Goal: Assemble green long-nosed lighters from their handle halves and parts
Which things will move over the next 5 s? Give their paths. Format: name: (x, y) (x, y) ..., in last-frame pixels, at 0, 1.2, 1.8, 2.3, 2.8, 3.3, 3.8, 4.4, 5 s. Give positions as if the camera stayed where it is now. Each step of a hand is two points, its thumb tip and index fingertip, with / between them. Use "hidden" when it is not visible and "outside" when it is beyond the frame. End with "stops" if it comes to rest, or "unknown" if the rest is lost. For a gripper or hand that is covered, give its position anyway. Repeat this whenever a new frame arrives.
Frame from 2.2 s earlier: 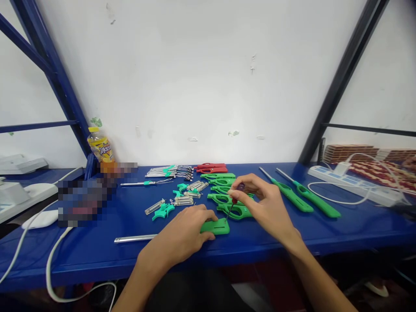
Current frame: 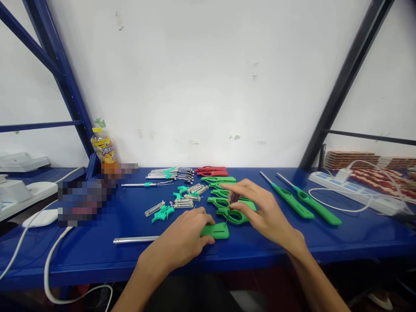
green long-nosed lighter: (199, 233) (192, 233) (192, 233) (194, 233) (196, 229) (196, 230) (195, 231) (194, 230) (191, 223)
small red-handled screwdriver: (231, 204) (232, 205) (231, 204) (229, 208) (231, 205) (231, 206) (228, 204) (229, 206) (246, 198)
right hand: (232, 201)/(221, 186) (236, 193)/(223, 186) (233, 197)/(224, 183) (232, 197)/(224, 193) (234, 192)/(225, 187) (235, 194)/(223, 184) (232, 196)/(222, 191) (233, 197)/(224, 194) (253, 186)/(251, 183)

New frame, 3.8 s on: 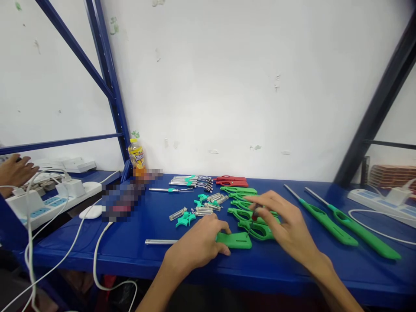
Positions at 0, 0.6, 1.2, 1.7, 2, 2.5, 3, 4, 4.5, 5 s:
green long-nosed lighter: (217, 240) (217, 239) (217, 231) (212, 206) (213, 206) (232, 207) (245, 231) (305, 203) (302, 209) (304, 210)
small red-handled screwdriver: (254, 216) (255, 219) (275, 212) (230, 231) (227, 232) stops
left hand: (231, 256)/(232, 237) (230, 254)/(232, 237) (217, 240)/(227, 229) (210, 209)/(214, 194) (204, 208)/(218, 197) (200, 202)/(220, 191) (207, 208)/(228, 198) (167, 190)/(179, 184) (174, 195)/(182, 198) (180, 209)/(191, 210)
right hand: (257, 208)/(246, 202) (258, 210)/(248, 205) (281, 200)/(278, 197) (240, 237)/(243, 233) (247, 220)/(247, 192) (250, 218)/(240, 207) (242, 258)/(224, 223) (286, 202)/(283, 200) (293, 221)/(291, 214) (283, 239)/(278, 226)

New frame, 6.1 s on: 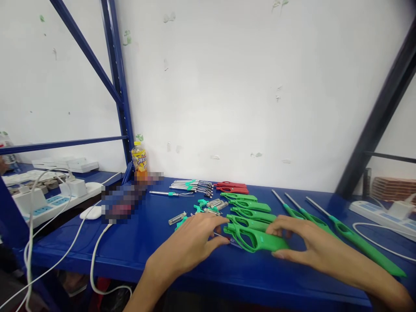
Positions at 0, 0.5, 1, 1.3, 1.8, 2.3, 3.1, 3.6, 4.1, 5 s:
small red-handled screwdriver: (228, 241) (228, 241) (228, 241) (228, 241) (228, 241) (224, 238) (223, 248) (227, 242) (236, 221) (234, 253)
green handle half, outer cover: (261, 240) (259, 231) (267, 247) (277, 247) stops
green handle half, hollow shell: (246, 241) (231, 237) (214, 247) (221, 251) (223, 257) (222, 257) (220, 259) (221, 257) (221, 257) (218, 260)
metal nozzle tube with teal collar and wires: (171, 193) (171, 193) (171, 193) (171, 193) (172, 193) (174, 189) (177, 234) (181, 244) (177, 251) (187, 251)
left hand: (229, 244)/(231, 224) (213, 225)/(220, 224) (190, 232)/(192, 238) (195, 242)/(196, 247) (171, 198)/(177, 194) (178, 195)/(177, 190) (185, 235)/(191, 224) (186, 245)/(192, 240) (182, 253)/(190, 247) (186, 251)/(194, 251)
right hand: (272, 253)/(269, 239) (270, 245)/(262, 228) (269, 246)/(266, 238) (251, 254)/(247, 244) (242, 257)/(244, 255) (231, 240)/(232, 240) (226, 274)/(227, 255) (232, 246)/(231, 246) (246, 229)/(239, 231) (220, 262)/(226, 265)

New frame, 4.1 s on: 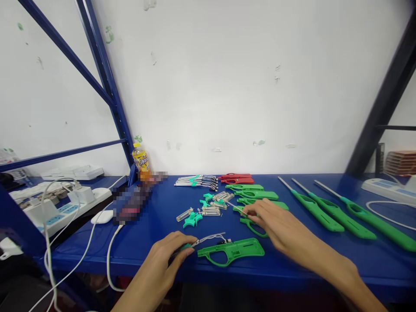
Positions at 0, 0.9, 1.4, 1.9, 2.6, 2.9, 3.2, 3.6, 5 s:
small red-handled screwdriver: (242, 212) (243, 244) (246, 252) (246, 253) (244, 250) (244, 247) (245, 246) (244, 248) (243, 241)
metal nozzle tube with teal collar and wires: (185, 247) (194, 246) (195, 251) (195, 249) (199, 242) stops
teal plastic trigger: hidden (190, 222) (190, 222) (190, 222) (190, 222) (190, 222) (190, 222) (190, 221) (225, 242)
left hand: (192, 248)/(199, 241) (195, 246)/(203, 244) (195, 251)/(206, 249) (196, 243)/(208, 248) (191, 242)/(212, 239) (193, 243)/(212, 239) (196, 241)/(206, 229) (186, 221)/(191, 218) (214, 238)/(223, 242)
right hand: (254, 219)/(246, 221) (230, 253)/(236, 255) (235, 250)/(239, 254) (233, 252)/(239, 251) (240, 250)/(246, 252) (236, 251)/(244, 255) (242, 247)/(245, 255) (244, 247)/(245, 254) (238, 242)/(238, 245)

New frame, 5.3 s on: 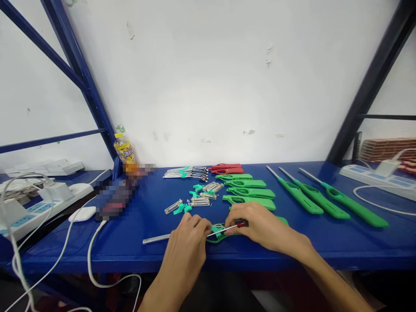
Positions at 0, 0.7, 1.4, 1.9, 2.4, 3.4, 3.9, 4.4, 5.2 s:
small red-handled screwdriver: (231, 227) (231, 226) (232, 227) (233, 227) (233, 233) (232, 234) (231, 232) (273, 183) (287, 201)
left hand: (204, 227)/(209, 232) (199, 224)/(207, 229) (196, 224)/(209, 224) (213, 232)/(219, 228) (211, 233)/(217, 228) (191, 229)/(202, 226) (184, 230)/(202, 226) (192, 214)/(196, 207) (180, 207)/(181, 206)
right hand: (225, 232)/(226, 233) (226, 234)/(227, 234) (225, 233)/(229, 234) (228, 232)/(232, 235) (234, 231)/(234, 240) (237, 233)/(224, 221) (234, 231)/(223, 224) (274, 183)/(267, 190) (285, 197)/(287, 197)

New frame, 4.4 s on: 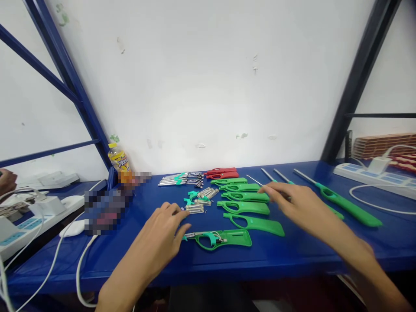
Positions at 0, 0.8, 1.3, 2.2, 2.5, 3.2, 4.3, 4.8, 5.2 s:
small red-handled screwdriver: (264, 187) (281, 204) (289, 212) stops
small clear gas cartridge: (167, 215) (168, 215) (173, 212) (181, 208) (182, 207) (179, 209) (182, 199) (181, 195) (183, 194)
left hand: (185, 222)/(190, 214) (173, 216)/(175, 214) (173, 211)/(176, 210) (180, 206)/(185, 209) (179, 205)/(185, 207) (180, 208)/(182, 211) (183, 198)/(186, 201) (179, 194)/(184, 192) (175, 194)/(179, 195)
right hand: (265, 188)/(260, 194) (280, 200)/(281, 200) (221, 219)/(220, 221) (191, 214)/(194, 206) (195, 204)/(197, 200) (192, 197)/(193, 196) (195, 197)/(193, 196) (194, 197)/(192, 196) (192, 196)/(191, 197)

